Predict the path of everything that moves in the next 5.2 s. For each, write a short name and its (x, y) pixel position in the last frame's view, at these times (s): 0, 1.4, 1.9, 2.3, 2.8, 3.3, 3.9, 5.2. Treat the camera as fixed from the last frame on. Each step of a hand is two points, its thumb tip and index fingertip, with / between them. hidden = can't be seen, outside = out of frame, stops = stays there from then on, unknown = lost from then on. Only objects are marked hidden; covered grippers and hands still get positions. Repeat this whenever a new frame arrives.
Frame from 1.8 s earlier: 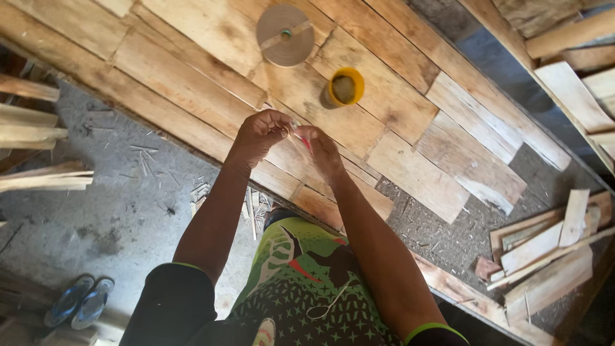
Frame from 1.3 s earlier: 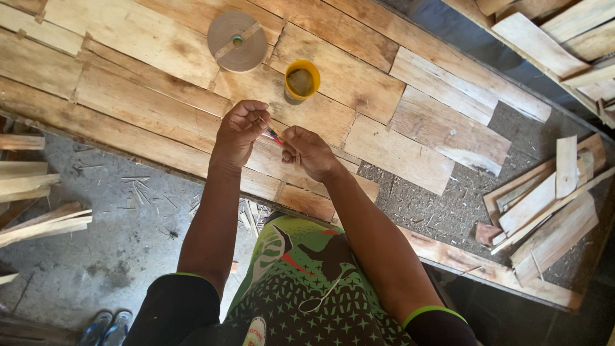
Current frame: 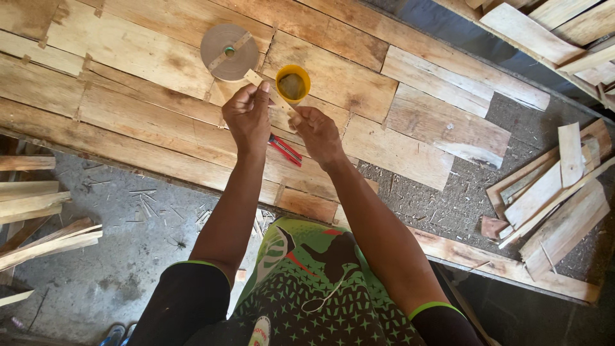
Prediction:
strip of brown paper tape: (272, 93) (302, 95) (266, 25) (281, 74) (308, 98) (285, 85) stops
left hand: (266, 84)/(271, 93) (292, 81)/(255, 88) (263, 87)/(261, 84) (298, 84)/(264, 91) (287, 78)/(261, 92) (262, 77)/(276, 74) (265, 77)/(263, 83) (264, 76)/(264, 85)
right hand: (294, 116)/(290, 112) (313, 98)/(324, 91) (295, 51)/(299, 48) (301, 92)/(311, 87) (320, 102)/(329, 94) (312, 95)/(320, 85) (291, 116)/(289, 79) (297, 120)/(293, 78)

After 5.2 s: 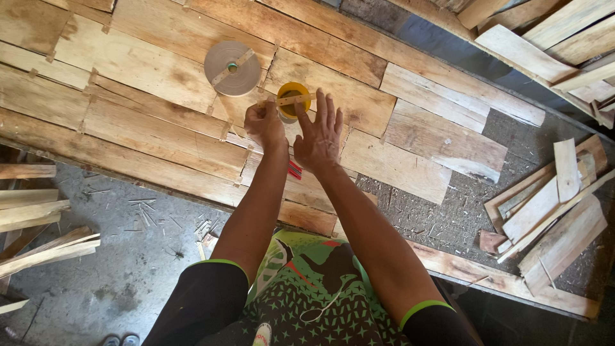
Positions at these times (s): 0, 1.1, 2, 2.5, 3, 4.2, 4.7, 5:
red utility knife: (293, 168) (293, 168) (272, 191) (399, 216) (536, 206) (465, 28) (458, 27) (459, 27)
strip of brown paper tape: (290, 100) (261, 113) (225, 221) (303, 214) (395, 195) (380, 97) stops
left hand: (269, 97)/(269, 105) (235, 114)/(236, 121) (223, 215)/(215, 204) (304, 208)/(304, 204) (399, 197)/(398, 201) (377, 104)/(377, 112) (378, 104)/(379, 112) (380, 101)/(382, 110)
right hand: (301, 139)/(298, 99) (305, 136)/(293, 99) (287, 187)/(282, 174) (336, 202)/(343, 204) (403, 196)/(400, 186) (385, 90)/(391, 85) stops

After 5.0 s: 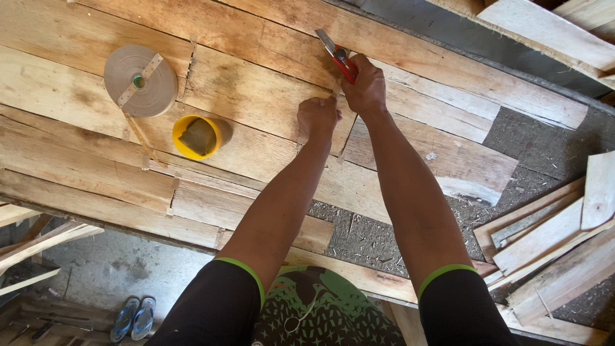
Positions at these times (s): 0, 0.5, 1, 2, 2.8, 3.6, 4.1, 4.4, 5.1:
red utility knife: (339, 57) (348, 53) (345, 56) (346, 55) (336, 69) (358, 102) (354, 102) (354, 101) (360, 102)
strip of brown paper tape: (336, 90) (337, 90) (337, 92) (336, 91) (332, 112) stops
left hand: (334, 97)/(337, 109) (334, 97)/(336, 109) (335, 97)/(337, 109) (335, 97)/(336, 109) (332, 96)/(335, 106) (332, 103)/(333, 104) (332, 102)/(333, 102) (332, 101)/(334, 103) (331, 98)/(331, 97)
right hand: (341, 81)/(351, 69) (341, 76)/(356, 67) (337, 79)/(356, 69) (338, 79)/(355, 70) (334, 93)/(352, 71) (365, 113)/(367, 97) (361, 113)/(364, 97) (361, 111)/(362, 96) (369, 106)/(370, 96)

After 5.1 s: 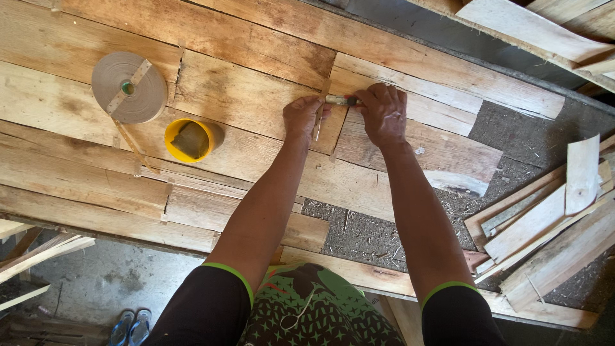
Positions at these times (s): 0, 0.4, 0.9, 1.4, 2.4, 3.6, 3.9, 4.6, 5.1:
red utility knife: (348, 101) (330, 77) (345, 92) (370, 101) (371, 88) (353, 84) (370, 71) (367, 74) (361, 83)
strip of brown paper tape: (320, 115) (309, 118) (320, 111) (355, 121) (358, 111) (355, 107) (354, 105) (355, 106) (351, 118)
left hand: (320, 99)/(320, 98) (287, 96)/(306, 100) (315, 102)/(320, 103) (353, 126)/(353, 124) (360, 111)/(355, 111) (354, 108)/(353, 122) (352, 111)/(353, 121) (353, 112)/(353, 121) (336, 105)/(352, 117)
right hand: (358, 105)/(358, 95) (327, 95)/(343, 83) (335, 102)/(336, 99) (362, 116)/(367, 120) (363, 109)/(368, 103) (357, 96)/(365, 87) (361, 90)/(375, 84) (359, 90)/(375, 84) (353, 108)/(373, 89)

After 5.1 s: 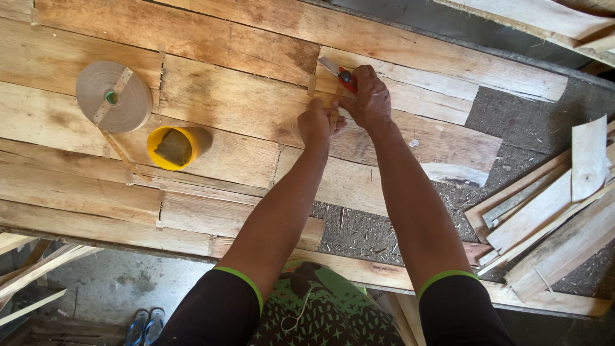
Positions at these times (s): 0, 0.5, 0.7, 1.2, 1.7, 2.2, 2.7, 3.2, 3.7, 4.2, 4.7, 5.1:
red utility knife: (342, 76) (358, 95) (358, 105) (353, 105) (358, 108) (349, 72) (342, 80) (335, 92) (337, 78) (336, 26) (333, 18) (329, 16)
strip of brown paper tape: (334, 112) (337, 104) (336, 101) (337, 101) (337, 102) (320, 115) (318, 115) (322, 117) (327, 102) (320, 55) (322, 49) (321, 48)
left hand: (318, 100)/(336, 112) (336, 110)/(337, 112) (336, 110)/(338, 111) (335, 110)/(337, 108) (334, 106)/(335, 106) (299, 101)/(320, 105) (290, 105)/(316, 105) (302, 104)/(323, 105) (324, 108)/(324, 104) (318, 64)/(318, 72) (320, 54)/(314, 58) (319, 51)/(313, 56)
right hand: (336, 102)/(355, 81) (364, 110)/(364, 89) (369, 116)/(364, 99) (365, 115)/(360, 102) (371, 115)/(364, 103) (344, 86)/(357, 82) (334, 98)/(352, 88) (327, 104)/(329, 97) (327, 95)/(332, 89) (324, 45)/(330, 37) (326, 37)/(334, 28) (322, 35)/(333, 26)

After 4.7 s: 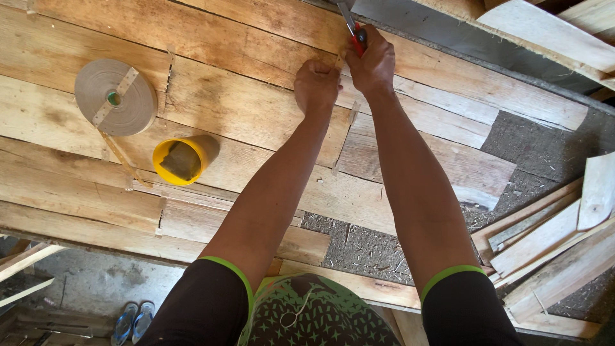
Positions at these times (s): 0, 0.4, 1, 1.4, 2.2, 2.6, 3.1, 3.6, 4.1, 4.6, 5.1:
red utility knife: (355, 34) (350, 31) (357, 25) (352, 34) (344, 46) (368, 140) (332, 218) (344, 225) stops
left hand: (339, 69)/(331, 73) (337, 66)/(331, 71) (337, 67)/(332, 72) (312, 55)/(319, 70) (316, 102)/(313, 81) (314, 104)/(313, 78) (315, 106)/(314, 79) (312, 102)/(312, 82) (315, 98)/(313, 87) (316, 95)/(315, 82) (314, 94)/(313, 81)
right hand: (345, 52)/(355, 43) (342, 49)/(354, 41) (343, 44)/(360, 30) (335, 58)/(357, 40) (334, 82)/(352, 46) (369, 146)/(374, 141) (332, 231)/(340, 216) (380, 46)/(359, 63) (355, 4)/(338, 28) outside/(330, 7) outside/(325, 21)

